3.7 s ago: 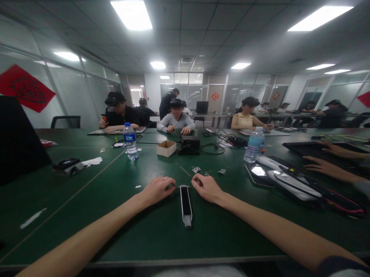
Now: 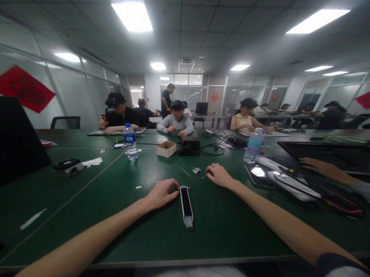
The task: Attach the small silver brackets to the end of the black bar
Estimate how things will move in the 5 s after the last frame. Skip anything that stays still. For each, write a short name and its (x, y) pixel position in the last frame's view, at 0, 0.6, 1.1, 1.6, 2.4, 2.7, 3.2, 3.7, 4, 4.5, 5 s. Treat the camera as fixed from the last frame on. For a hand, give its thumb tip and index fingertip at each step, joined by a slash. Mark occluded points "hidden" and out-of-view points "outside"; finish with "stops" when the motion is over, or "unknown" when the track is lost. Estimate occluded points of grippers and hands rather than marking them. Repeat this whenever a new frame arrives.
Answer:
left hand: (178, 192)/(179, 189) (175, 186)/(176, 182) (183, 197)/(183, 196) (176, 191)/(180, 188) (174, 191)/(175, 189) (175, 191)/(176, 189) (175, 192)/(177, 189) (183, 203)/(183, 200) (184, 201)/(184, 200) (171, 190)/(174, 188) (173, 191)/(176, 189)
right hand: (208, 173)/(207, 173) (199, 178)/(197, 178) (187, 195)/(186, 196) (191, 185)/(191, 186) (191, 186)/(190, 186) (191, 187)/(190, 187) (192, 187)/(190, 187) (186, 200)/(185, 200) (187, 199)/(185, 200) (193, 182)/(191, 183) (192, 187)/(192, 189)

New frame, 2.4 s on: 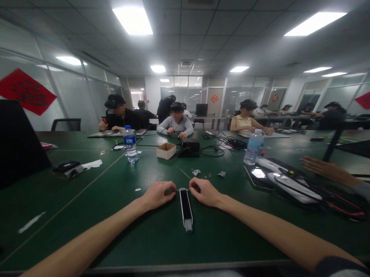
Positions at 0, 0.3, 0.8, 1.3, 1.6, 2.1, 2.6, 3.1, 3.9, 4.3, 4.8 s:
left hand: (174, 194)/(175, 191) (174, 194)/(175, 192) (175, 194)/(177, 191) (183, 206)/(182, 203) (183, 204)/(183, 203) (171, 193)/(174, 191) (173, 194)/(176, 192) (174, 194)/(175, 192) stops
right hand: (191, 189)/(190, 189) (191, 189)/(190, 189) (191, 189)/(190, 189) (186, 203)/(185, 203) (187, 202)/(185, 202) (193, 184)/(191, 185) (192, 189)/(192, 191) stops

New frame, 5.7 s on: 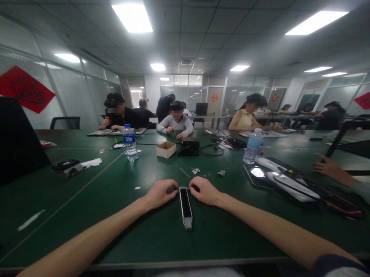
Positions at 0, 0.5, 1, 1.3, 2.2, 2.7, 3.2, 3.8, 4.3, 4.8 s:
small silver bracket: (195, 171) (195, 171) (194, 175) (181, 187) (171, 189) (173, 192) stops
small silver bracket: (221, 172) (221, 172) (221, 172) (221, 172) (221, 172) (221, 172) (221, 172) (208, 183) (196, 192) (194, 192)
left hand: (177, 191)/(177, 190) (176, 192)/(177, 188) (173, 186)/(174, 184) (177, 184)/(177, 183) (172, 185)/(172, 186) (174, 188)/(174, 188) (172, 190)/(174, 189) stops
right hand: (191, 188)/(190, 190) (196, 177)/(192, 173) (198, 177)/(194, 178) (190, 189)/(184, 193) (192, 189)/(194, 192) (191, 189)/(193, 193) (202, 179)/(202, 175) (217, 172)/(218, 171) (194, 188)/(190, 186) (196, 189)/(190, 189)

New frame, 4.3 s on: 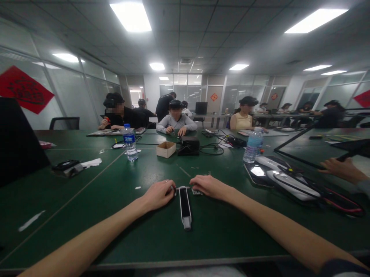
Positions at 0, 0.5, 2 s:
right hand: (195, 187)/(190, 185) (196, 188)/(190, 188) (208, 173)/(203, 170)

